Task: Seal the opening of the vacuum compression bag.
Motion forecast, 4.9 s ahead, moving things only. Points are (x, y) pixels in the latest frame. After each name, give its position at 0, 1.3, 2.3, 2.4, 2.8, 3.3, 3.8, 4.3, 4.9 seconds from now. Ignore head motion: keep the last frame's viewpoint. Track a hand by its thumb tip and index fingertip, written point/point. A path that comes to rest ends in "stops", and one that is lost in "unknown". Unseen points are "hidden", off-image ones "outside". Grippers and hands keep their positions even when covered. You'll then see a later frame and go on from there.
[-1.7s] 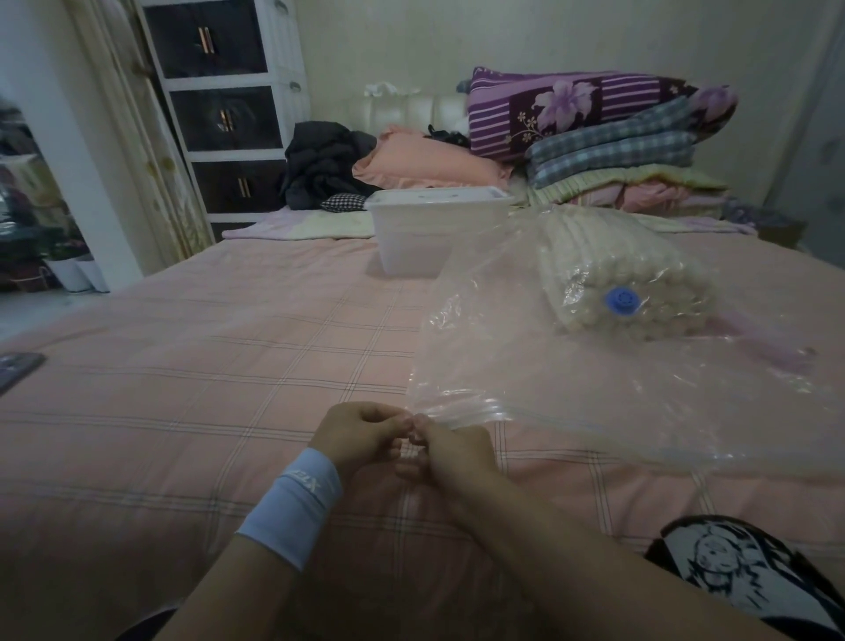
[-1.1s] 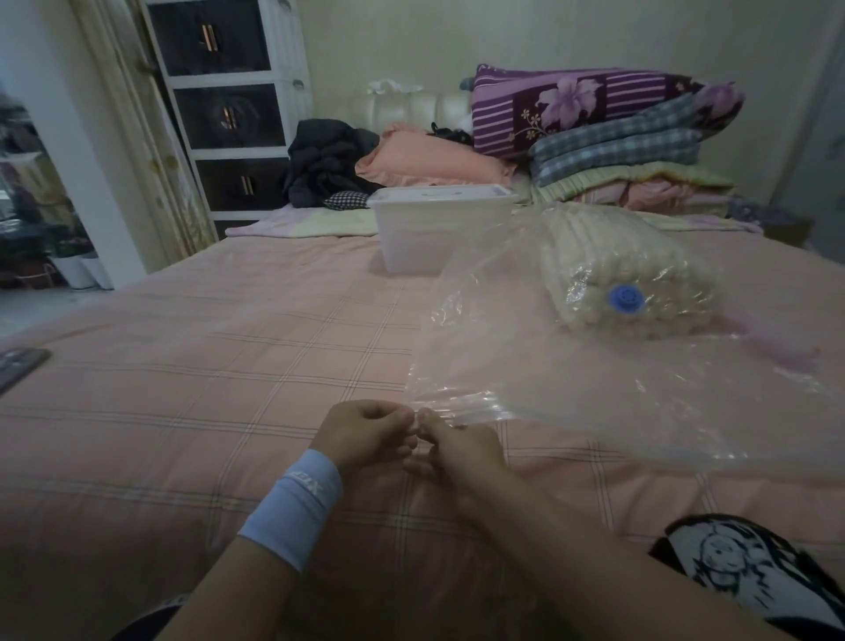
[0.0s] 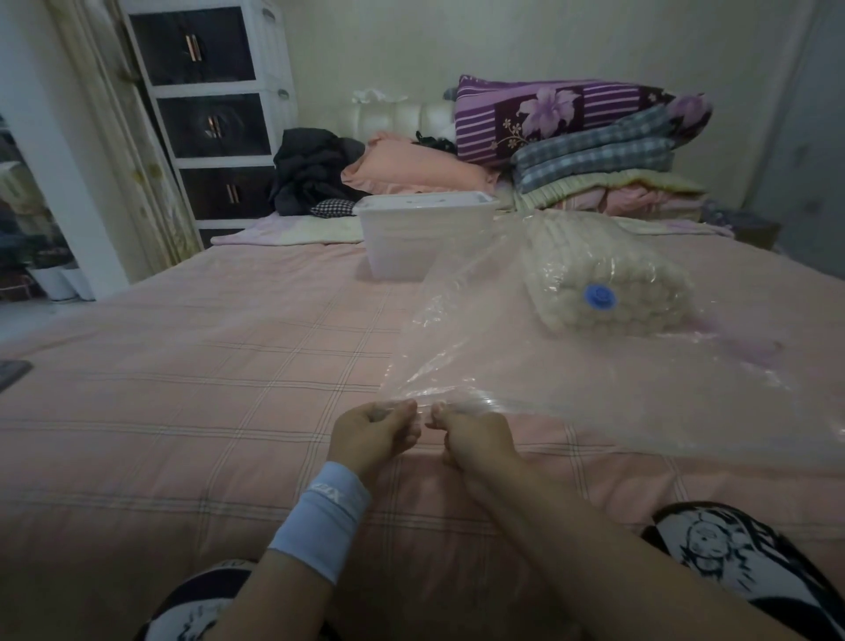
left hand: (414, 407)/(415, 411) (472, 404)/(474, 416) (536, 407)/(537, 412) (525, 402)/(525, 407) (561, 392)/(555, 387) (587, 405)/(584, 409) (640, 394)/(644, 404) (659, 407)/(672, 423) (735, 417)/(739, 429)
right hand: (435, 404)/(429, 417) (500, 403)/(500, 417) (555, 405)/(556, 417) (569, 405)/(572, 412) (590, 399)/(586, 415) (613, 405)/(615, 415) (655, 405)/(650, 410) (696, 412)/(699, 417) (723, 416)/(727, 429)

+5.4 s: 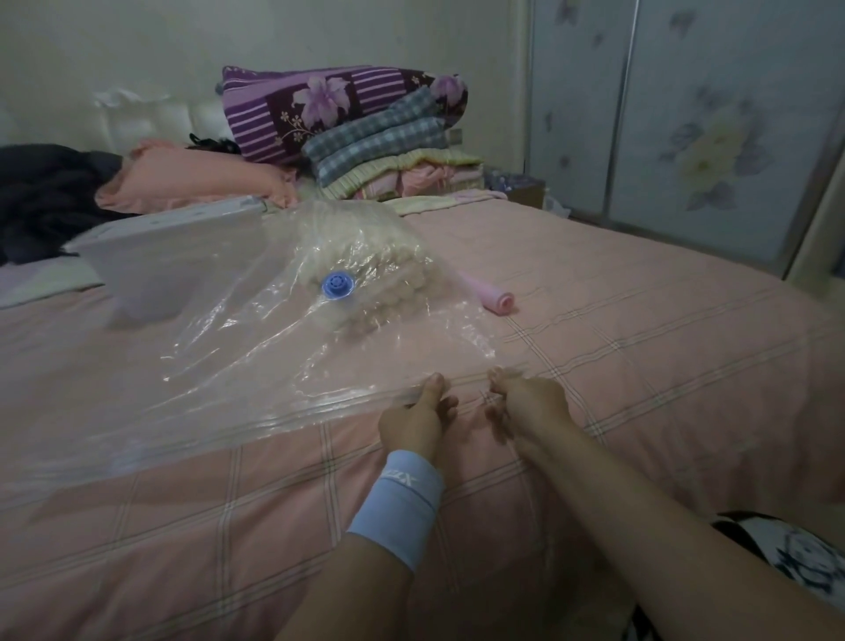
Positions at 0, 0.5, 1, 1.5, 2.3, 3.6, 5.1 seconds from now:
clear vacuum bag with cream blanket: (317, 330) (316, 330) (308, 325) (309, 338) (310, 341) (319, 349) (322, 337)
left hand: (444, 382)/(446, 389) (481, 375)/(479, 392) (457, 386)/(457, 390) (468, 358)/(479, 372) (378, 309)/(390, 296) (335, 303)/(323, 270) (325, 278)/(330, 274)
right hand: (487, 372)/(489, 378) (496, 381)/(491, 385) (523, 355)/(520, 359) (523, 359)/(522, 363) (441, 293)/(431, 280) (339, 300)/(348, 292) (329, 276)/(346, 264)

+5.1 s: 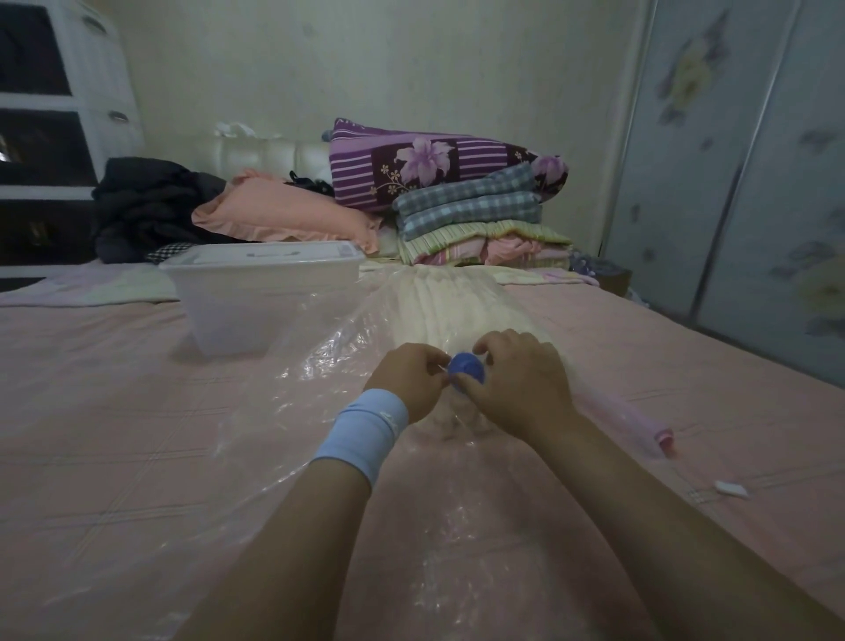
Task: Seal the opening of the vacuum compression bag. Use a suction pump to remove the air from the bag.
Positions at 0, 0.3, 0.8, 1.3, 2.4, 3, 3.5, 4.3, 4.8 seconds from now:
clear vacuum bag with cream blanket: (429, 443) (432, 443) (429, 444) (425, 450) (462, 447) (462, 420) (453, 408) (445, 451) (435, 450)
pink hand suction pump: (625, 418) (625, 418) (625, 418) (625, 418) (625, 418) (630, 417) (640, 314) (534, 302) (536, 330)
blue valve cap: (465, 370) (466, 371) (462, 378) (468, 387) (577, 368) hidden hidden (667, 425) (667, 425)
left hand: (450, 370)/(453, 364) (449, 372)/(454, 364) (446, 378)/(454, 369) (469, 411)/(431, 353) (521, 395)/(497, 346) (645, 419)/(631, 388) (613, 353)/(594, 319) (439, 359)/(448, 357) (445, 394)/(443, 389)
right hand: (455, 368)/(476, 355) (457, 372)/(465, 349) (458, 371)/(472, 363) (475, 394)/(468, 374) (568, 377)/(565, 356) (650, 406)/(649, 390) (657, 354)/(664, 346) (482, 364)/(500, 330) (478, 382)/(498, 351)

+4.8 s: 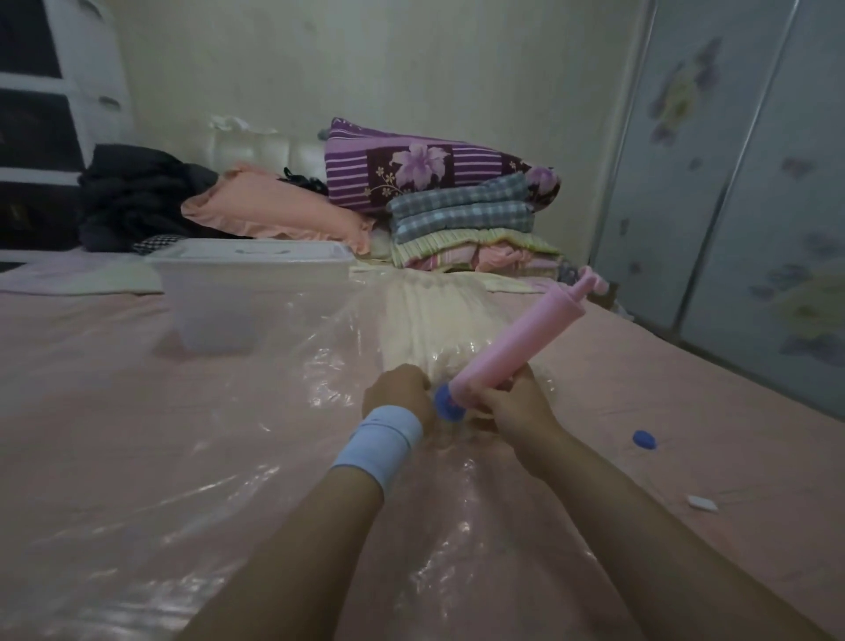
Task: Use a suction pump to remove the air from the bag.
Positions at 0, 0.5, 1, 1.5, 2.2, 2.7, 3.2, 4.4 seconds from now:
clear vacuum bag with cream blanket: (416, 456) (409, 441) (404, 445) (403, 441) (407, 434) (405, 431) (404, 449) (437, 462)
pink hand suction pump: (522, 341) (540, 334) (545, 324) (542, 312) (527, 301) (518, 293) (500, 325) (462, 347)
left hand: (429, 401)/(427, 395) (446, 372)/(442, 366) (443, 353)/(444, 352) (440, 354)/(439, 353) (434, 354)/(435, 352) (433, 350)/(436, 351) (441, 420)/(414, 367) (488, 361)/(484, 323)
right hand: (462, 390)/(483, 359) (468, 372)/(486, 347) (475, 366)/(505, 332) (478, 349)/(504, 327) (469, 327)/(498, 319) (462, 339)/(495, 309) (461, 373)/(486, 332) (461, 380)/(461, 346)

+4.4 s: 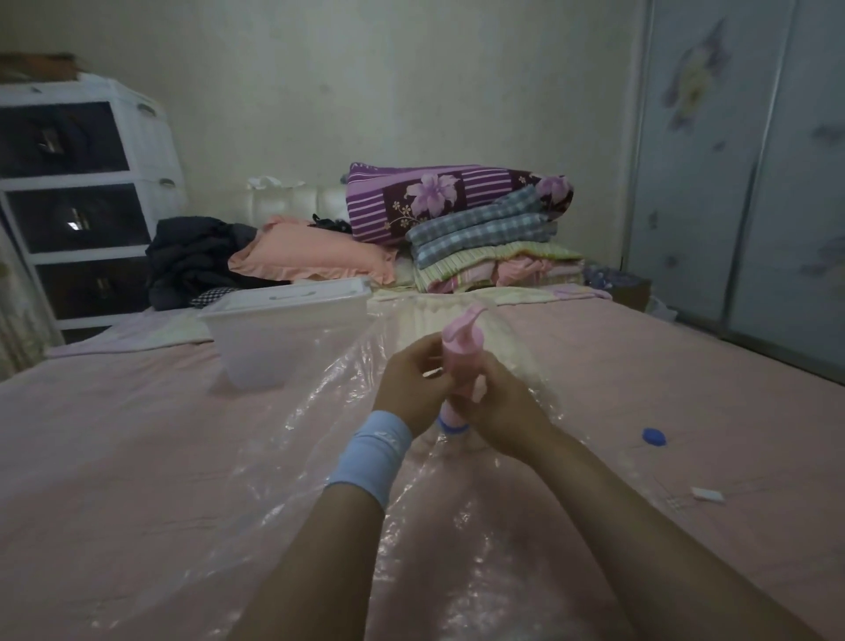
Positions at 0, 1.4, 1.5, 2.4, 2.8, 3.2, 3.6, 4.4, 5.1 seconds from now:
pink hand suction pump: (461, 363) (445, 386) (445, 381) (445, 390) (444, 385) (451, 380) (444, 376) (445, 389) (444, 377)
left hand: (468, 374)/(463, 342) (472, 391)/(465, 362) (470, 394)/(464, 358) (466, 394)/(464, 367) (470, 403)/(467, 367) (476, 403)/(470, 358) (469, 401)/(462, 355) (468, 400)/(463, 372) (470, 402)/(464, 357)
right hand: (448, 393)/(448, 363) (444, 351)/(429, 332) (444, 335)/(428, 317) (446, 377)/(428, 350) (452, 314)/(427, 286) (472, 255)/(453, 232) (457, 254)/(435, 231) (454, 368)/(430, 352) (460, 251)/(439, 227)

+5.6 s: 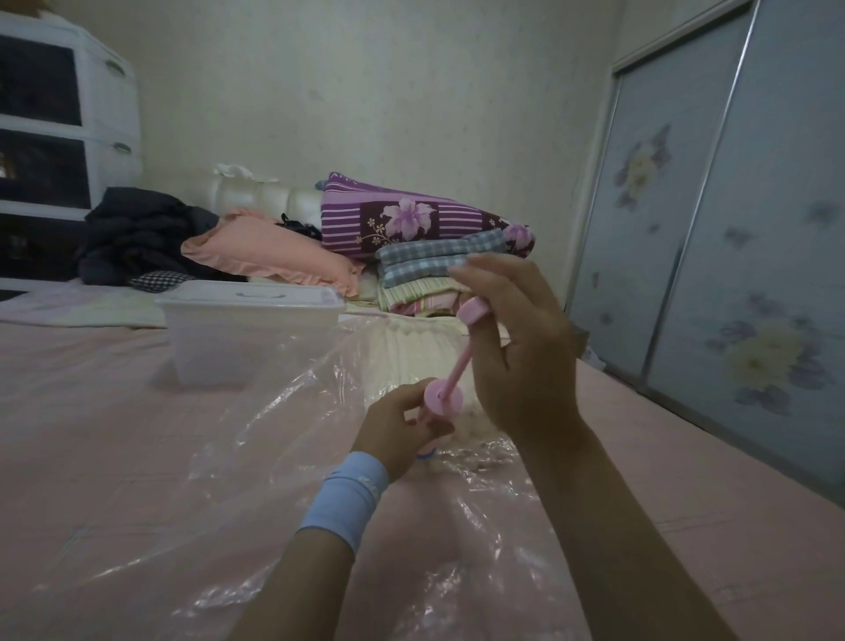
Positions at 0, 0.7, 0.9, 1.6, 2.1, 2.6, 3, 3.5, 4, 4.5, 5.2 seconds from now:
pink hand suction pump: (441, 402) (433, 404) (432, 401) (427, 401) (402, 392) (392, 391) (388, 392) (394, 395) stops
left hand: (449, 428)/(447, 385) (445, 427)/(448, 400) (442, 425)/(443, 392) (403, 367)/(420, 350) (375, 307)/(376, 302) (375, 348)/(382, 348) (372, 358)/(381, 353) (370, 355)/(383, 348) (360, 341)/(372, 331) (354, 322)/(363, 312) (380, 360)/(389, 356)
right hand: (483, 294)/(465, 271) (451, 378)/(428, 356) (453, 340)/(426, 317) (411, 404)/(455, 314) (383, 411)/(392, 375) (377, 413)/(387, 374) (377, 417)/(385, 376) stops

